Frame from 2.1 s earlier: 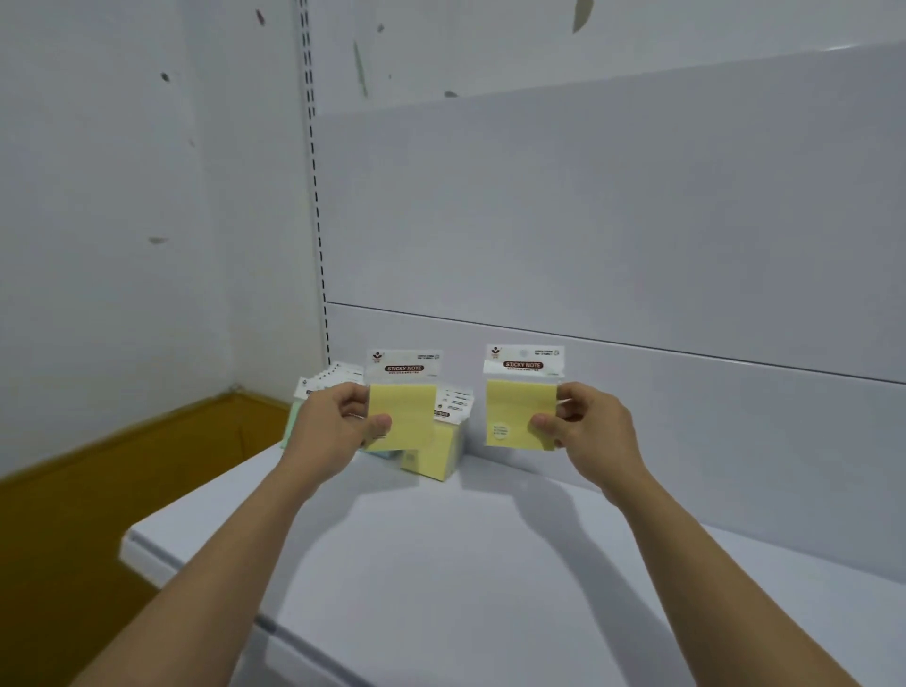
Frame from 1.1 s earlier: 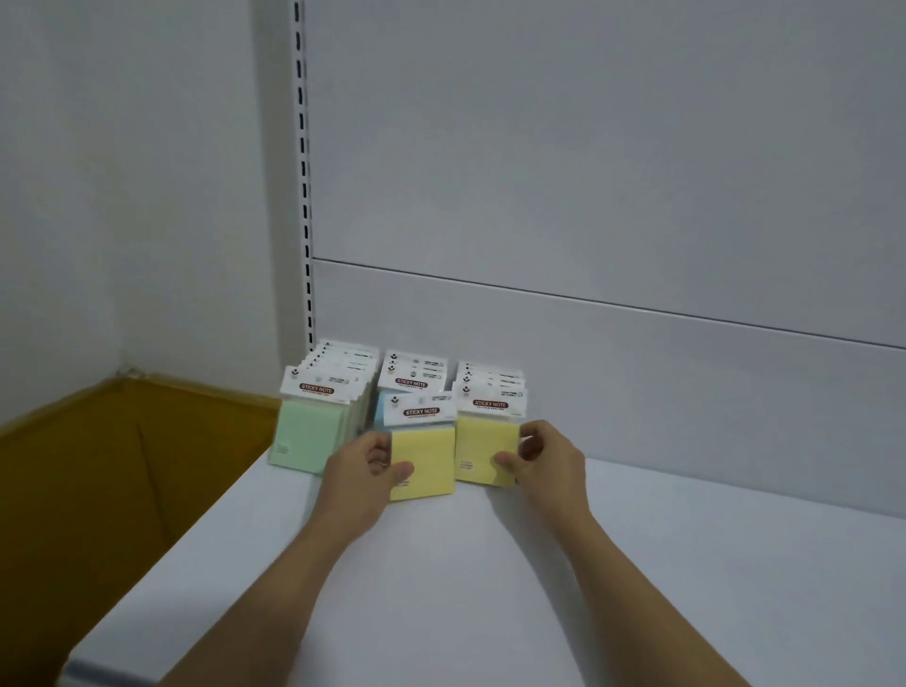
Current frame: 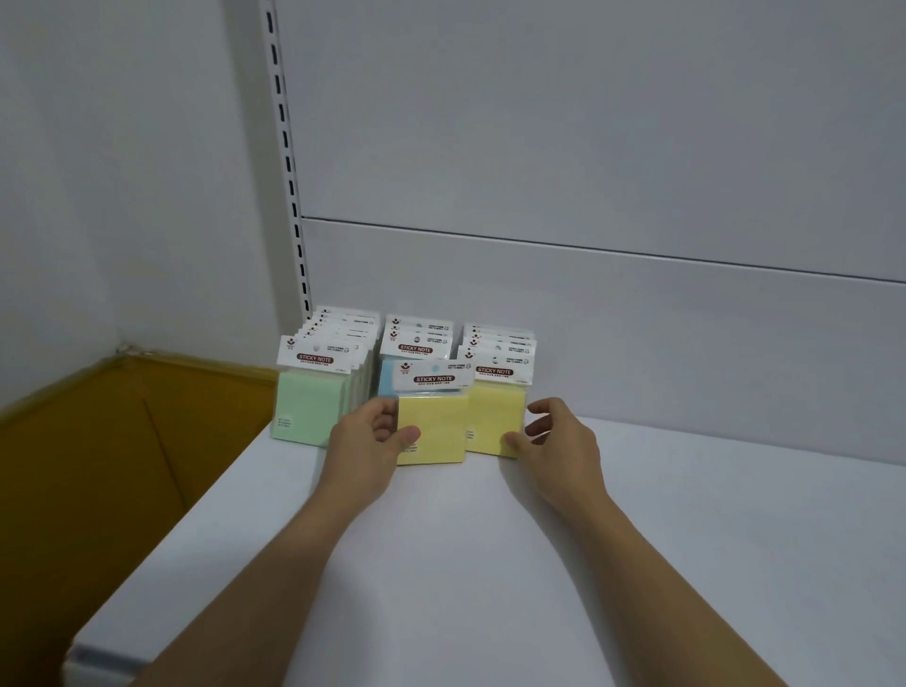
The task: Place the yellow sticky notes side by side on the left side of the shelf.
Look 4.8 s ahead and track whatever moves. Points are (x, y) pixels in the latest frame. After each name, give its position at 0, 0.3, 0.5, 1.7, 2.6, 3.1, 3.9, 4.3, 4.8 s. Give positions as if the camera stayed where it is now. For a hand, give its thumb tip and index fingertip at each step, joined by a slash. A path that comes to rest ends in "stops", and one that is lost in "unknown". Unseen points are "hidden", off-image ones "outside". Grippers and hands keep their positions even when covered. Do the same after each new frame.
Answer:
yellow sticky note pack: (432, 412) (483, 409) stops
yellow sticky note pack: (497, 404) (518, 411) (518, 411) hidden hidden hidden hidden hidden hidden
stack of green sticky note packs: (321, 380) (321, 380) (321, 380) (321, 380) (321, 380) (310, 380) (319, 371) (322, 364) (306, 359)
left hand: (416, 432)/(412, 413) (465, 429)/(461, 410) (466, 421)/(451, 408) (415, 419)/(388, 365) (263, 410)/(240, 356) (302, 432)/(303, 371) (308, 417)/(318, 369) (318, 409)/(319, 370) (314, 373)/(318, 353)
right hand: (507, 430)/(528, 407) (550, 424)/(563, 400) (551, 421)/(562, 398) (507, 420)/(537, 342) (309, 436)/(362, 339) (296, 432)/(345, 366) (330, 419)/(345, 375) (339, 406)/(355, 380) (337, 389)/(352, 364)

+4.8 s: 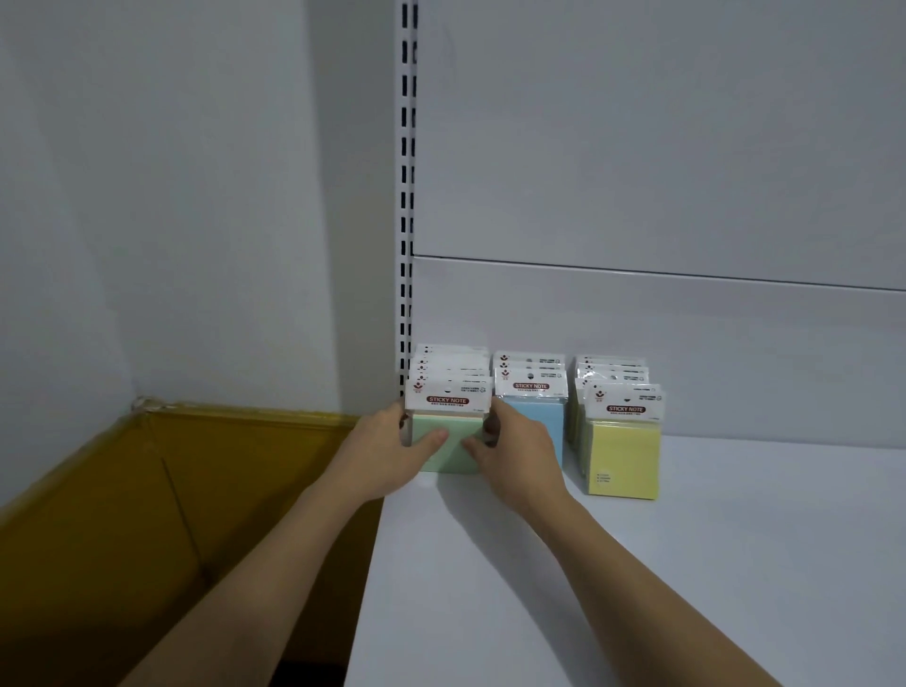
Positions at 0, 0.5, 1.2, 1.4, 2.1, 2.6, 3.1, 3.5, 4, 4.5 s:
left hand: (447, 424)/(433, 400) (447, 422)/(437, 406) (444, 432)/(433, 413) (444, 437)/(434, 417) (439, 439)/(426, 417) (509, 433)/(498, 386) (545, 498)/(544, 441) (509, 520)/(527, 455) (522, 480)/(537, 424) (511, 483)/(533, 423)
right hand: (467, 438)/(472, 409) (466, 424)/(477, 426) (464, 424)/(472, 429) (462, 424)/(471, 429) (465, 431)/(479, 442) (539, 430)/(546, 391) (562, 492)/(544, 448) (612, 509)/(615, 431) (595, 512)/(600, 437) (610, 505)/(621, 434)

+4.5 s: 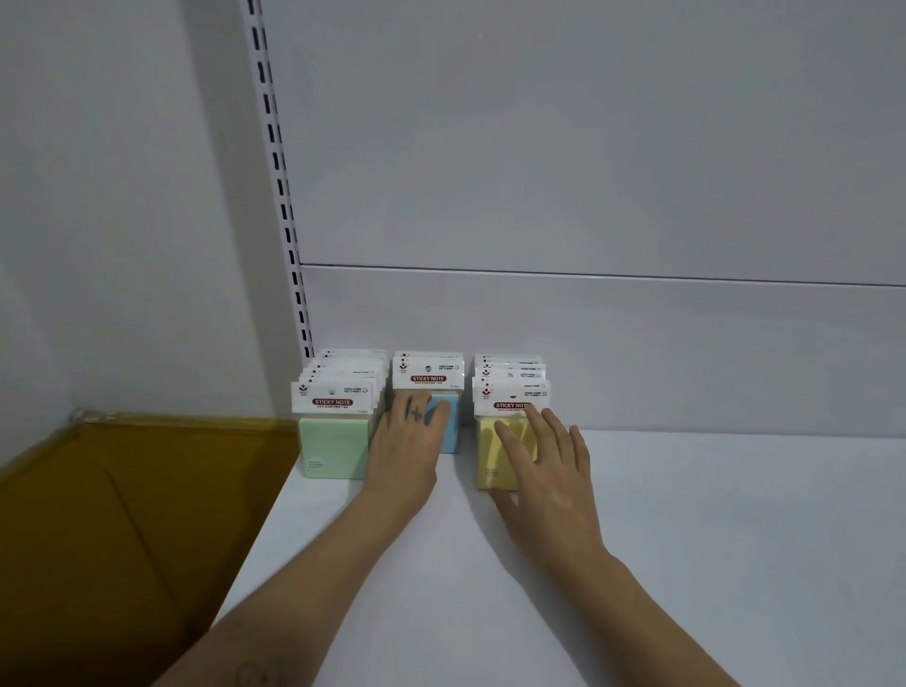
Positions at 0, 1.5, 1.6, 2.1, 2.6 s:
left hand: (411, 479)/(432, 421) (506, 476)/(485, 424) (506, 478)/(487, 427) (503, 463)/(486, 441) (503, 458)/(485, 419)
right hand: (497, 498)/(505, 429) (527, 475)/(526, 422) (526, 475)/(527, 423) (524, 464)/(526, 431) (525, 460)/(525, 431)

